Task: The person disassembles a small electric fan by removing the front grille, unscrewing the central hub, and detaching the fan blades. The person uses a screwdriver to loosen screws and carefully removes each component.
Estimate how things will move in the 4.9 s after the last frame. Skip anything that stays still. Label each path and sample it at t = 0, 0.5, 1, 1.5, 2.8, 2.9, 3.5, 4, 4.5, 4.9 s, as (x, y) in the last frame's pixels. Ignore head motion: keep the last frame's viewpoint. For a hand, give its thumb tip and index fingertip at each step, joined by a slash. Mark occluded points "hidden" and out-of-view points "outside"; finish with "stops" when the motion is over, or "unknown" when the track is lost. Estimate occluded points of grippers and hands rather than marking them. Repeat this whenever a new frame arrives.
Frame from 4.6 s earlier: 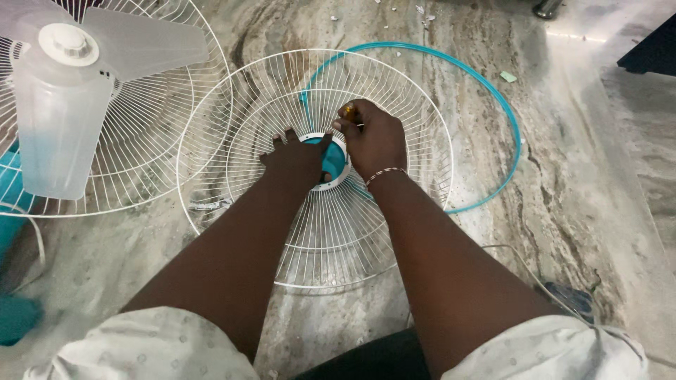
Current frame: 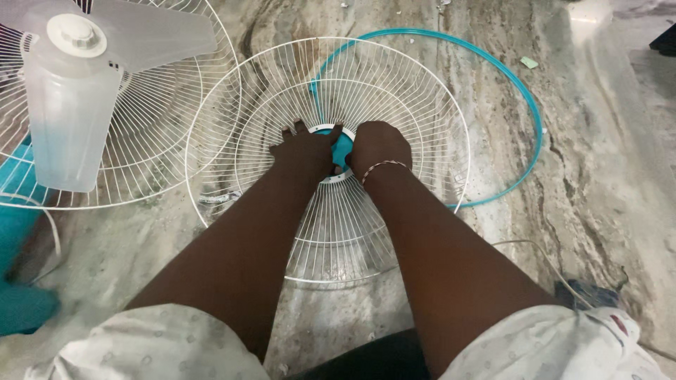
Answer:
yellow-handled screwdriver: hidden hidden hidden (345, 137) (190, 98) (168, 91) hidden hidden hidden hidden
translucent three-blade fan propeller: (77, 53) (77, 53) (77, 53) (77, 53) (77, 53) (77, 53) (21, 42) (61, 68) (59, 66) (75, 78)
white round blade-locking knob: (76, 35) (76, 35) (76, 35) (76, 35) (76, 35) (76, 35) hidden hidden hidden (79, 66)
right hand: (353, 156)/(363, 147) (353, 153)/(363, 148) (334, 150)/(337, 142) (334, 146)/(338, 138) (173, 117)/(185, 102) (150, 106)/(170, 92) (65, 63)/(82, 28) (94, 92)/(112, 47) (72, 74)/(89, 43) (57, 71)/(119, 54)

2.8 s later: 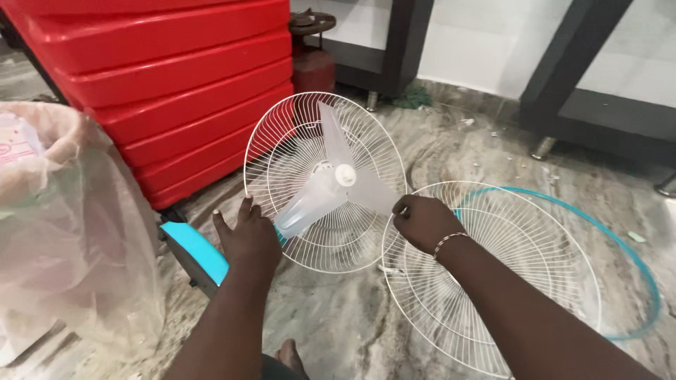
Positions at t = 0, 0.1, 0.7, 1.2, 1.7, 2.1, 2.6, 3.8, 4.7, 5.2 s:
translucent three-blade fan propeller: (341, 179) (341, 179) (321, 172) (325, 184) (326, 184) (327, 190) (327, 191) (328, 197) (326, 193) (325, 191)
white round blade-locking knob: (345, 175) (345, 175) hidden hidden hidden (332, 184) stops
left hand: (267, 237)/(263, 226) (270, 229)/(264, 219) (335, 198)/(327, 152) (333, 211)/(335, 167) (334, 211)/(336, 171) (329, 203)/(334, 171) (330, 206)/(332, 170) (331, 219)/(335, 172) (322, 213)/(336, 172) (324, 215)/(334, 170)
right hand: (395, 219)/(396, 212) (384, 212)/(388, 206) (330, 183)/(338, 168) (331, 198)/(342, 177) (329, 188)/(337, 175) (328, 186)/(349, 182) (327, 188)/(343, 191) (325, 187)/(350, 202) (331, 178)/(338, 206) (326, 180)/(344, 206)

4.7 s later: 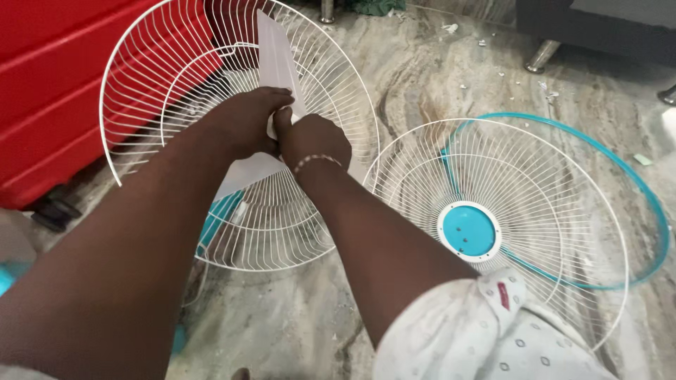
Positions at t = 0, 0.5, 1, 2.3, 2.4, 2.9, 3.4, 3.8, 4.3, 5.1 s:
translucent three-blade fan propeller: (280, 132) (278, 129) (277, 132) (279, 130) (280, 130) (275, 131) (279, 126) (277, 128) (275, 120) (271, 121)
left hand: (278, 161)/(290, 99) (281, 163)/(288, 96) (287, 153)/(294, 102) (289, 138)/(281, 113) (290, 137)/(269, 118) (288, 137)/(261, 133) (288, 135)/(269, 133) (278, 138)/(250, 113) (286, 158)/(264, 95) (289, 160)/(259, 85)
right hand: (283, 110)/(300, 148) (277, 113)/(308, 147) (282, 119)/(310, 141) (279, 171)/(290, 102) (281, 172)/(287, 84) (276, 172)/(308, 94) (262, 155)/(330, 108) (272, 142)/(310, 111) (270, 101)/(305, 126) (268, 116)/(295, 120)

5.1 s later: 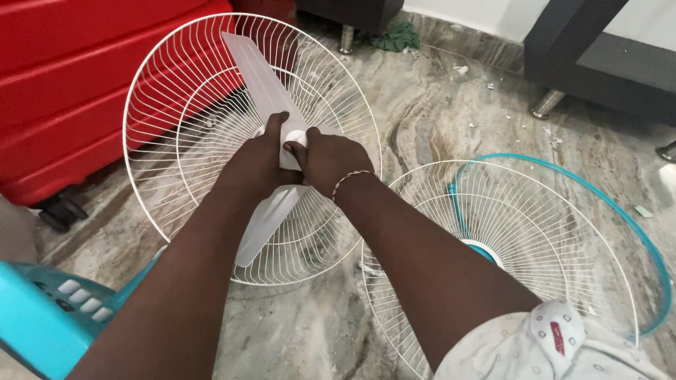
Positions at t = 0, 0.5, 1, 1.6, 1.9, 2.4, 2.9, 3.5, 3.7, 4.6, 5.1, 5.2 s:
yellow-handled screwdriver: hidden (392, 233) (385, 263) stops
left hand: (306, 186)/(285, 114) (314, 186)/(281, 111) (316, 186)/(281, 110) (297, 177)/(290, 100) (298, 193)/(294, 112) (291, 193)/(297, 115) (291, 192)/(301, 116) (285, 197)/(307, 125) (286, 199)/(311, 137) (289, 192)/(303, 118) (293, 189)/(303, 121) (293, 188)/(302, 118)
right hand: (291, 143)/(315, 148) (379, 198)/(377, 185) (353, 178)/(363, 179) (295, 132)/(320, 133) (302, 130)/(328, 141) (289, 136)/(305, 150) (296, 147)/(311, 155) (301, 174)/(316, 174) (309, 169)/(312, 161) (332, 158)/(332, 149) (305, 164)/(313, 164) (303, 159)/(310, 162)

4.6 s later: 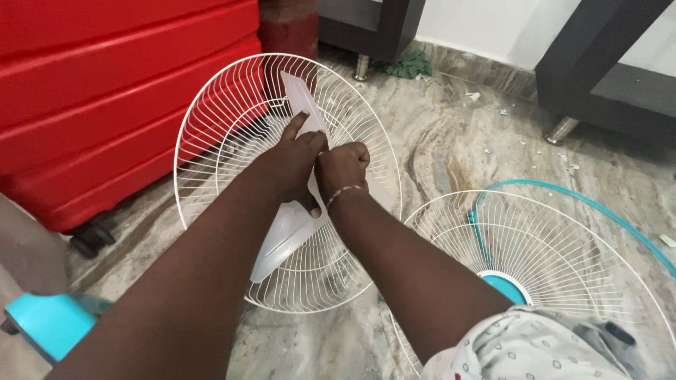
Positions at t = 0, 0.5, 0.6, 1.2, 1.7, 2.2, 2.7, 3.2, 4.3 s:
left hand: (310, 218)/(324, 147) (314, 216)/(324, 149) (314, 214)/(323, 146) (321, 215)/(333, 153) (319, 213)/(330, 146) (317, 210)/(329, 152) (316, 203)/(326, 145) (316, 203)/(324, 143) (310, 203)/(323, 148)
right hand: (350, 184)/(350, 176) (325, 190)/(333, 190) (324, 186)/(331, 188) (332, 213)/(351, 191) (331, 198)/(348, 177) (339, 175)/(344, 177) (324, 149)/(336, 192) (324, 153)/(344, 173) (320, 149)/(332, 179)

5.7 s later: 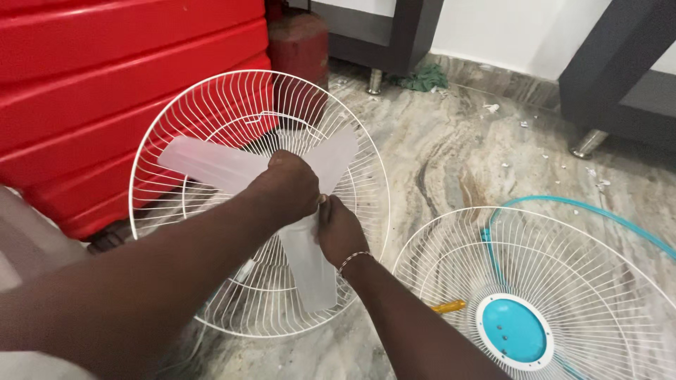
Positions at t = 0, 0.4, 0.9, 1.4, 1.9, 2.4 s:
left hand: (297, 200)/(282, 198) (310, 204)/(293, 201) (311, 195)/(306, 194) (287, 227)/(296, 144) (295, 237)/(306, 158) (291, 240)/(311, 160)
right hand: (323, 197)/(320, 212) (323, 200)/(323, 215) (321, 209)/(323, 220) (314, 175)/(305, 206) (309, 175)/(297, 195) (292, 201)/(300, 214)

